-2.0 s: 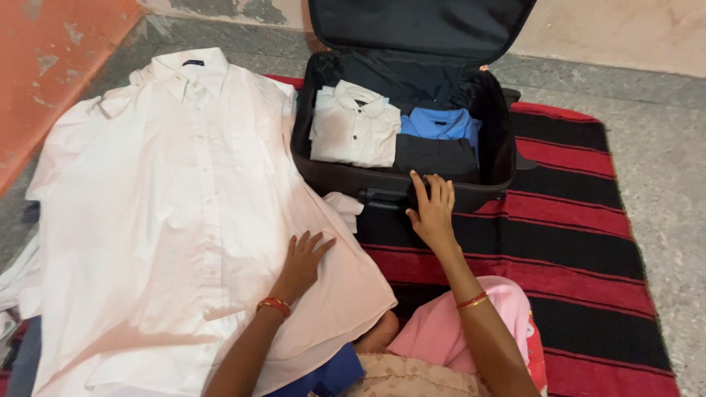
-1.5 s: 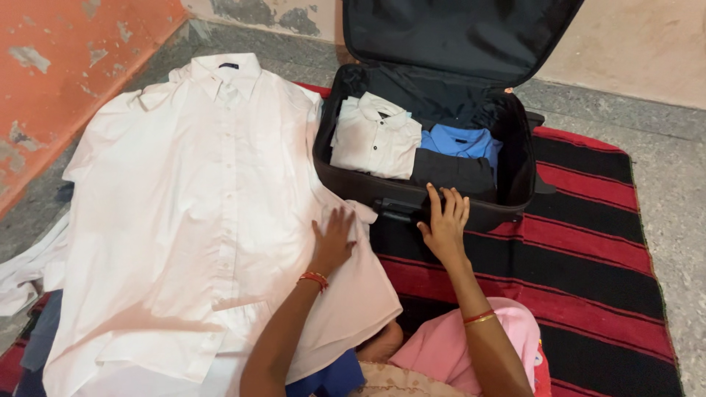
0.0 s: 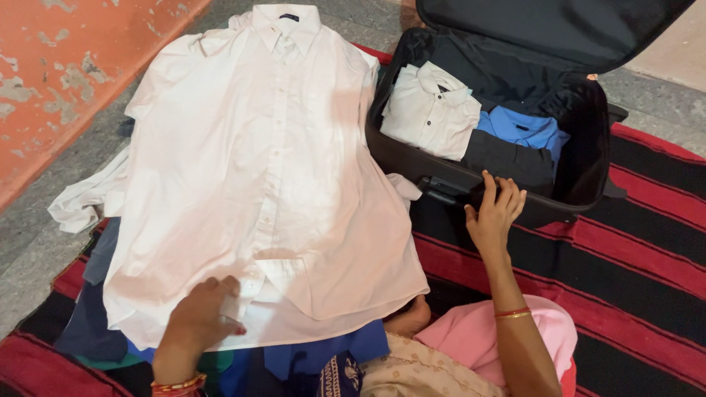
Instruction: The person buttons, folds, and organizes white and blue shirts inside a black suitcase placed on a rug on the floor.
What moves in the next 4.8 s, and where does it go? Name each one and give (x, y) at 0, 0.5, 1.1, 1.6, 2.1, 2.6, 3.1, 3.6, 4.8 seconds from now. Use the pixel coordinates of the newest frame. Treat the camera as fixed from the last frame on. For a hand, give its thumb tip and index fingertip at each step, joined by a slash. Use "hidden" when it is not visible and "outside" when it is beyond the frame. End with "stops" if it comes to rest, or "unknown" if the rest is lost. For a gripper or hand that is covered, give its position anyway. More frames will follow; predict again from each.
left hand: (240, 322)/(233, 293) (273, 303)/(278, 299) (299, 289)/(287, 303) (383, 205)/(390, 162) (427, 173)/(440, 142) (423, 168)/(435, 142) (422, 168)/(431, 149) (422, 168)/(428, 154) (416, 170)/(429, 159)
right hand: (467, 209)/(486, 175) (467, 207)/(486, 174) (468, 207)/(486, 174) (466, 207)/(485, 174) (465, 206)/(483, 173) (464, 194)/(476, 172) (463, 165)/(461, 163) (453, 182)/(444, 171) (437, 149)/(419, 139)

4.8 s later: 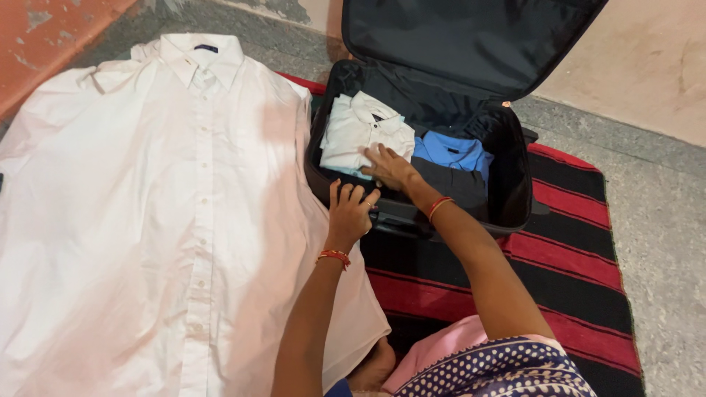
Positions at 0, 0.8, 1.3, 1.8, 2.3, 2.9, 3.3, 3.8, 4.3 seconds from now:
cream shirt with dark buttons: (366, 137) (385, 136) (393, 218) (390, 224) (392, 236) (393, 237) (413, 249) (445, 270) (429, 314)
left hand: (366, 203)/(377, 191) (371, 200)/(375, 192) (374, 208)/(380, 197) (369, 210)/(377, 197) (338, 219)/(331, 203) (346, 230)/(347, 224) (376, 269)/(375, 251) (324, 246)/(333, 237) (333, 288)/(318, 282)
right hand: (381, 177)/(362, 168) (437, 141)/(421, 127) (412, 253)/(399, 239) (420, 214)/(443, 177) (420, 213)/(423, 184) (419, 217)/(417, 211) (461, 235)/(474, 237) (535, 262)/(547, 256) (481, 242)/(473, 232)

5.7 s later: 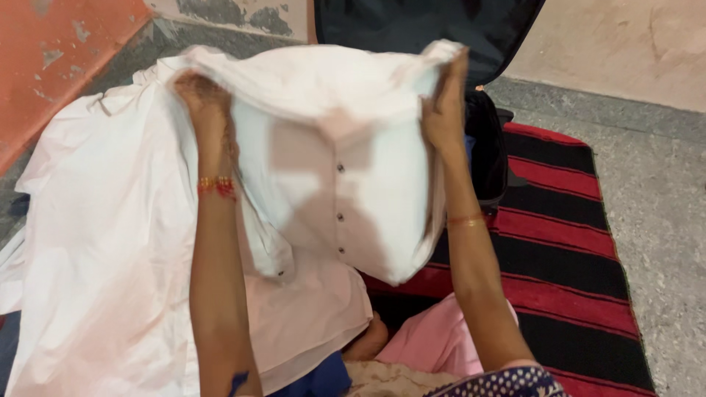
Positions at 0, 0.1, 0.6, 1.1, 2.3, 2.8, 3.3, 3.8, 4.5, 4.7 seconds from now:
cream shirt with dark buttons: (336, 171) (330, 174) (329, 188) (329, 191) (327, 195) (326, 192) (332, 222) (340, 214) (330, 254) (329, 258)
left hand: (223, 102)/(208, 89) (244, 121)/(234, 106) (285, 248)/(272, 228) (179, 245)/(160, 242) (266, 235)/(248, 217) (262, 226)/(251, 213) (240, 258)/(237, 237) (266, 268)/(254, 248) (217, 350)/(229, 339) (230, 310)/(222, 303)
right hand: (415, 113)/(437, 80) (405, 128)/(422, 95) (404, 201)/(411, 178) (411, 225)/(428, 224) (413, 252)/(420, 233) (409, 250)/(398, 232) (431, 267)/(430, 245) (430, 261)/(431, 239) (465, 342)/(440, 327) (452, 300)/(440, 279)

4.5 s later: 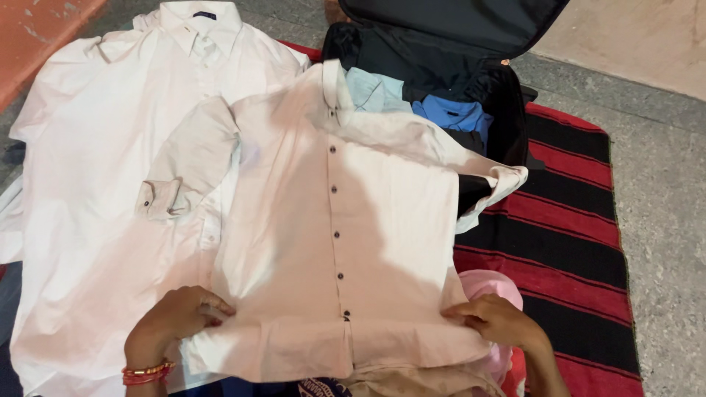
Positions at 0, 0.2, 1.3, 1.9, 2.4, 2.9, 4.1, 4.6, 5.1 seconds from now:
cream shirt with dark buttons: (335, 226) (335, 230) (345, 224) (343, 224) (336, 236) (337, 246) (345, 260) stops
left hand: (216, 314)/(229, 304) (231, 276)/(223, 269) (333, 125)/(335, 125) (340, 113)/(347, 109) (319, 163)/(328, 153) (354, 177)/(354, 170) (366, 191)/(357, 182) (364, 188)/(363, 176) (372, 191)/(362, 185)
right hand: (465, 323)/(441, 306) (458, 281)/(446, 260) (403, 176)/(408, 159) (399, 179)/(404, 160) (392, 184)/(399, 162) (386, 183)/(386, 159) (370, 195)/(374, 190) (369, 194)/(377, 184) (380, 186)/(380, 182)

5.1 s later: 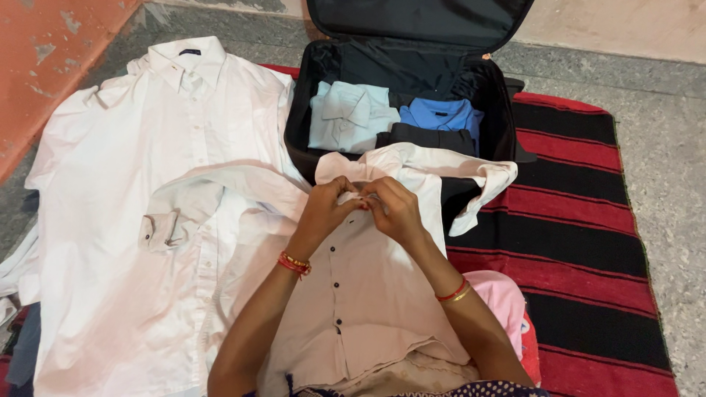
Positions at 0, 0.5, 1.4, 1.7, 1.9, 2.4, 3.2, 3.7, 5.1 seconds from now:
left hand: (363, 202)/(352, 196) (348, 178)/(348, 187) (317, 167)/(319, 165) (340, 201)/(335, 189) (350, 220)/(347, 208) (347, 228)/(349, 224) (349, 230)/(339, 228) (340, 227)/(338, 221) (340, 227)/(340, 228)
right hand: (369, 197)/(368, 193) (382, 198)/(373, 196) (359, 205)/(356, 194) (358, 210)/(358, 202) (358, 214)/(358, 210) (358, 219)/(358, 217) (351, 224)/(351, 222) (349, 225)/(345, 221) (344, 230)/(343, 225)

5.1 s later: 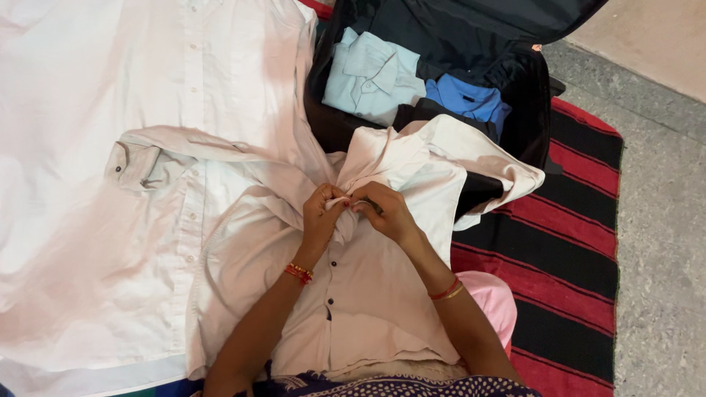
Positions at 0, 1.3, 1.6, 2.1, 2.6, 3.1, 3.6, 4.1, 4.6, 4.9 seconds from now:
left hand: (347, 200)/(346, 201) (334, 194)/(336, 194) (315, 188)/(318, 184) (345, 201)/(347, 190) (339, 204)/(350, 201) (346, 207)/(352, 206) (349, 207)/(352, 201) (342, 205)/(347, 201) stops
right hand: (354, 205)/(354, 200) (362, 198)/(364, 199) (384, 181)/(385, 177) (389, 189)/(385, 190) (367, 213)/(363, 188) (367, 200)/(364, 200) (368, 204)/(364, 196) (357, 210)/(357, 200) (365, 206)/(355, 203) (364, 203)/(357, 203)

